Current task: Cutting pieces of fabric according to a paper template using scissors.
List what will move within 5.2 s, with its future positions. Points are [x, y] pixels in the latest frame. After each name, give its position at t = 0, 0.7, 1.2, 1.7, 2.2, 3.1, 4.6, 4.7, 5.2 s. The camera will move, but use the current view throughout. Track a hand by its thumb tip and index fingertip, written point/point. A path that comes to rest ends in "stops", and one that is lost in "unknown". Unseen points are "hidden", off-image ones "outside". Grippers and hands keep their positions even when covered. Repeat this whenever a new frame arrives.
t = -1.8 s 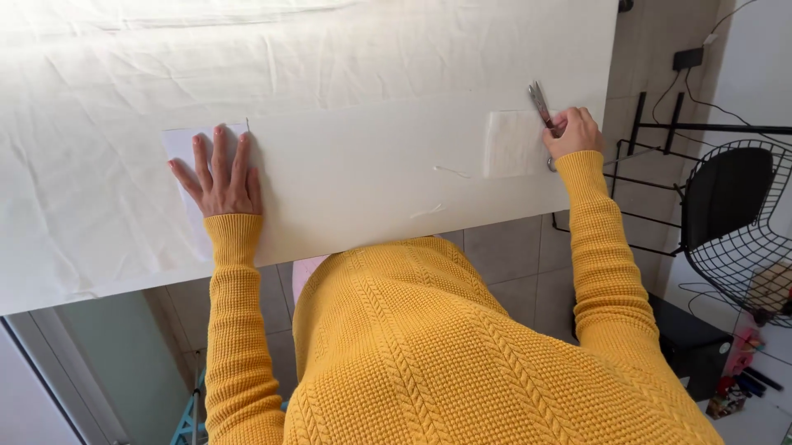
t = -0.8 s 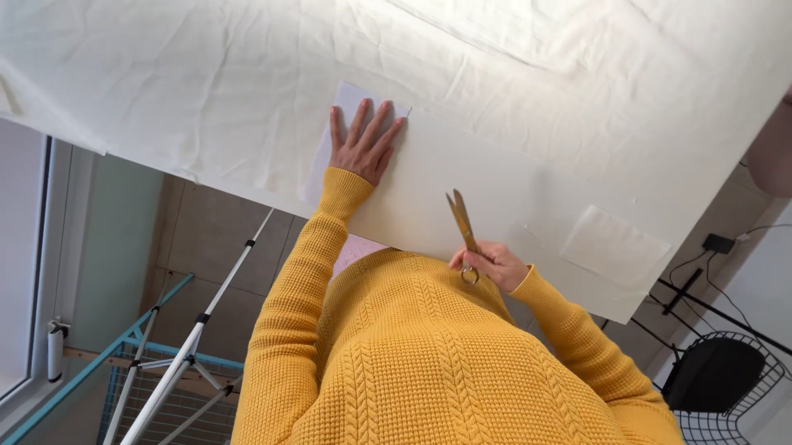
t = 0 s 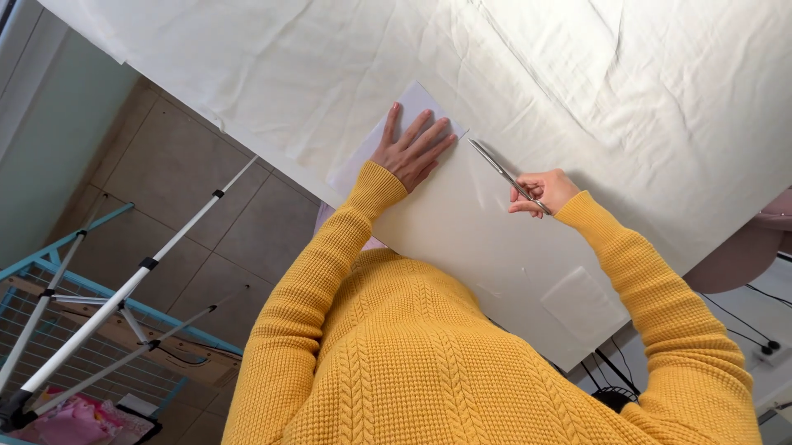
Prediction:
metal scissors: [510, 178] [495, 156] [482, 143] [473, 132] [464, 123] [494, 200] [308, 212] stops
left hand: [437, 162]/[455, 131] [440, 164]/[440, 121] [439, 163]/[438, 119] [439, 163]/[439, 119] [438, 163]/[440, 121] [437, 162]/[436, 122] [302, 128]/[335, 103] stops
right hand: [510, 210]/[518, 203] [493, 191]/[507, 185] [482, 180]/[495, 174] [472, 169]/[486, 164] [461, 158]/[477, 153] [478, 232]/[490, 234] [273, 217]/[279, 227] stops

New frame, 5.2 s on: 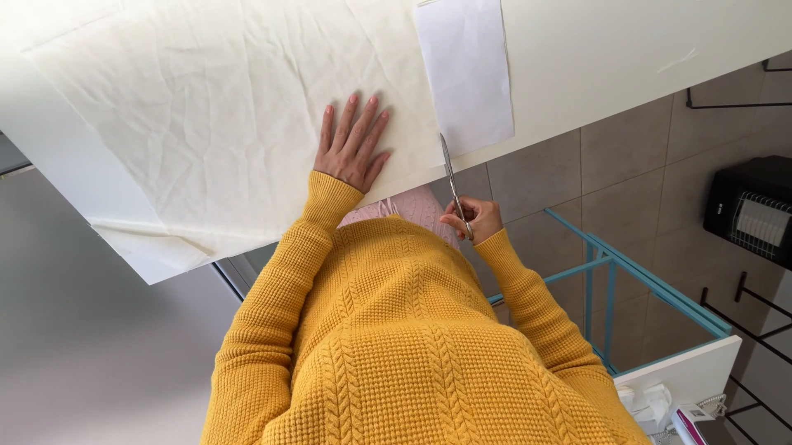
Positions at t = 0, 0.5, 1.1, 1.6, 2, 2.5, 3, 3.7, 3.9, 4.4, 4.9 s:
metal scissors: [453, 185] [450, 170] [445, 155] [443, 139] [442, 133] [440, 123] [437, 107] [432, 83] [430, 75] [442, 98] [483, 83]
left hand: [391, 152]/[383, 107] [389, 152]/[380, 108] [388, 153]/[377, 108] [387, 153]/[377, 109] [386, 152]/[376, 108] [386, 153]/[375, 108] [384, 154]/[374, 109] [384, 154]/[375, 112] [384, 154]/[374, 112] [385, 153]/[373, 108] [434, 118]/[436, 59]
right hand: [439, 218]/[449, 217] [435, 205]/[447, 208] [430, 189]/[443, 193] [428, 174]/[440, 178] [426, 167]/[438, 173] [424, 158]/[437, 163] [420, 144]/[435, 151] [415, 120]/[429, 128] [413, 111]/[429, 121] [425, 131]/[443, 133] [472, 120]/[491, 77]

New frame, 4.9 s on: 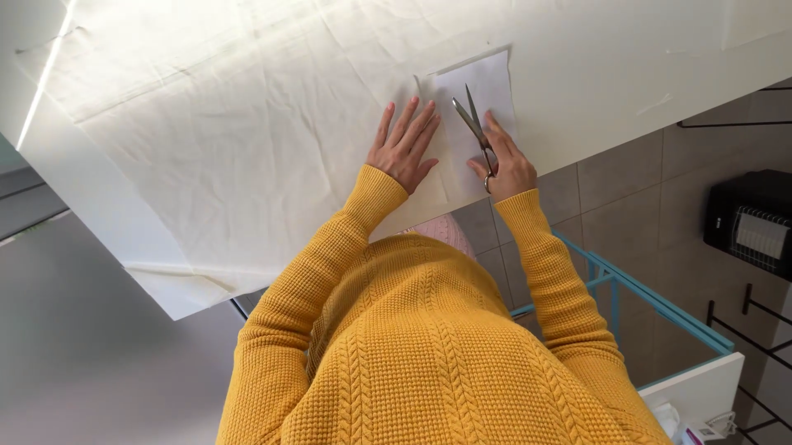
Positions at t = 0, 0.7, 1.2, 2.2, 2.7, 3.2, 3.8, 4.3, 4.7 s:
metal scissors: [479, 133] [554, 130] [469, 142] [449, 146] [447, 147] [423, 264] [397, 249] [397, 246] [399, 254]
white paper template: [478, 126] [504, 125] [392, 145] [397, 147] [397, 153] stops
left hand: [436, 166]/[437, 117] [487, 83]/[482, 74] [360, 93]/[354, 88] [358, 108]/[348, 98] [358, 115]/[347, 104] [329, 204]/[329, 198] [327, 211]/[328, 206] stops
right hand: [471, 165]/[486, 129] [522, 152]/[548, 121] [445, 175]/[468, 163] [437, 178]/[453, 161] [435, 182]/[455, 164] [419, 293]/[426, 288] [387, 279]/[399, 277] stops

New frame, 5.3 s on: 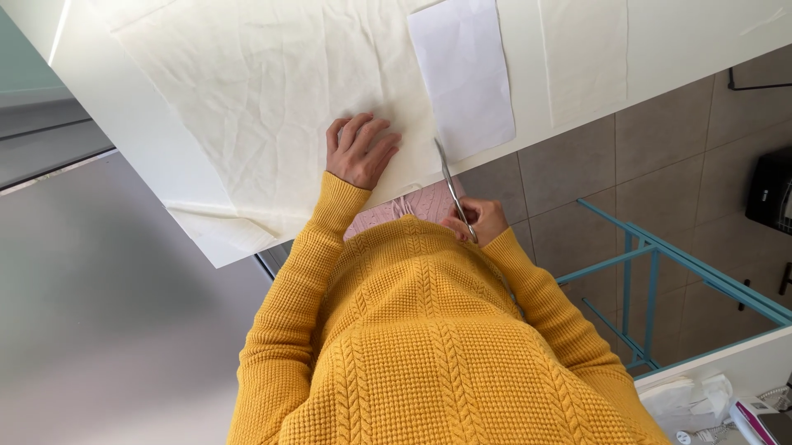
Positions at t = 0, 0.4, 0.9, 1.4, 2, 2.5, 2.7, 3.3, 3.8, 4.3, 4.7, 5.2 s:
metal scissors: [453, 190] [552, 174] [548, 139] [524, 117] [553, 115] [556, 117] [556, 128] [479, 215] [460, 197] [450, 180] [449, 173] [447, 162]
left hand: [396, 147]/[394, 136] [425, 124]/[444, 89] [431, 119]/[445, 82] [434, 120]/[445, 83] [433, 122]/[444, 83] [434, 123]/[443, 85] [433, 122]/[443, 84] [438, 173]/[428, 162] [432, 169]/[424, 168] stops
right hand: [444, 222]/[454, 223] [515, 191]/[518, 190] [515, 159]/[524, 155] [493, 143]/[528, 126] [509, 134]/[536, 133] [517, 134]/[540, 133] [530, 139]/[546, 140] [471, 247]/[482, 239] [451, 229]/[460, 227] [437, 214]/[451, 214] [436, 207]/[451, 208] [433, 196]/[449, 199]

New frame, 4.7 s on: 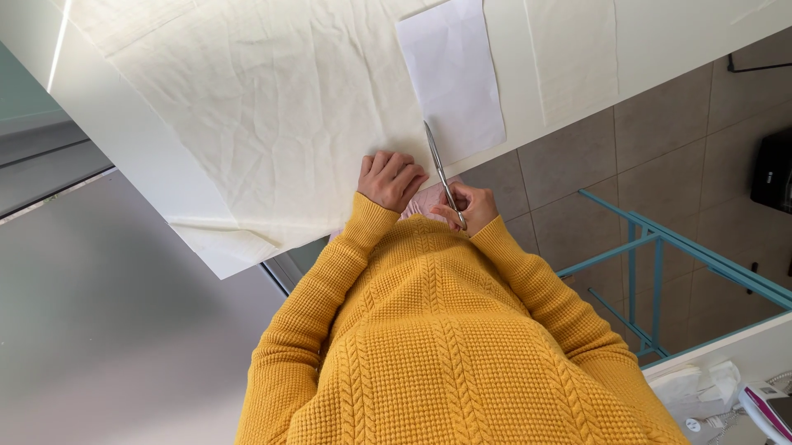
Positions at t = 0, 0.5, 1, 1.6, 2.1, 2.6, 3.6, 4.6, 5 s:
metal scissors: [442, 174] [440, 164] [435, 150] [430, 132] [424, 115] [419, 97] [537, 70] outside outside
left hand: [425, 175]/[417, 173] [422, 176]/[417, 173] [403, 183]/[409, 185] [397, 183]/[401, 188] [399, 183]/[398, 192] [397, 184]/[399, 191] [459, 126]/[477, 92] [498, 40]/[468, 1] [496, 40]/outside
right hand: [431, 209]/[445, 209] [427, 199]/[444, 200] [421, 187]/[440, 190] [416, 169]/[433, 173] [409, 153]/[429, 157] [404, 136]/[423, 141] [537, 117]/[557, 109] outside outside

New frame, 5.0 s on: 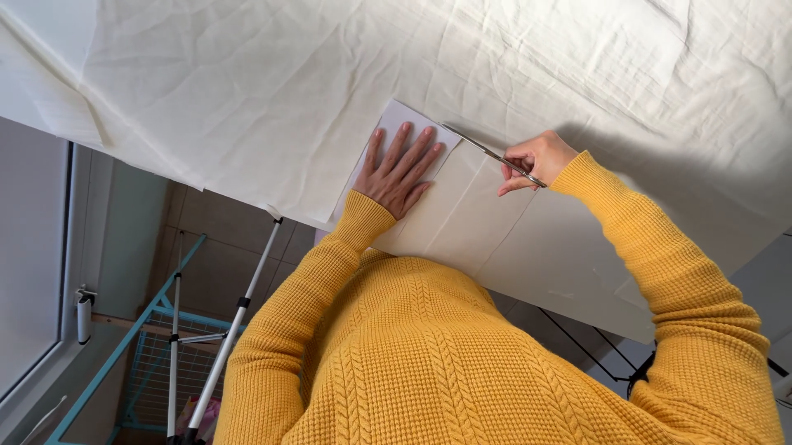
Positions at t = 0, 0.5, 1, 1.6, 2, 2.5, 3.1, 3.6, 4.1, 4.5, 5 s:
metal scissors: [495, 155] [481, 145] [466, 134] [455, 127] [452, 128] [590, 59] [456, 127] [645, 209] [684, 221] [531, 254] [499, 269]
white paper template: [395, 169] [395, 169] [395, 169] [395, 169] [395, 169] [398, 180] [395, 196] [537, 230] [605, 231] [616, 250] [616, 250]
cut rectangle of cream fabric: hidden hidden hidden hidden hidden hidden hidden [395, 181] [407, 201] [513, 254] [475, 220]
left hand: [432, 183]/[438, 141] [432, 184]/[437, 140] [431, 184]/[438, 141] [431, 184]/[439, 142] [433, 190]/[440, 148] [397, 141]/[395, 103] [399, 157]/[397, 129] [421, 134]/[431, 108] [438, 172]/[439, 163] [514, 241]/[521, 232] [496, 183]/[513, 172]
right hand: [500, 193]/[518, 178] [486, 187]/[504, 172] [472, 177]/[491, 162] [460, 168]/[479, 155] [460, 169]/[479, 155] [559, 110]/[590, 75] [443, 163]/[461, 142] [598, 226]/[623, 236] [623, 213]/[661, 209] [500, 290]/[504, 239] [464, 264]/[485, 275]

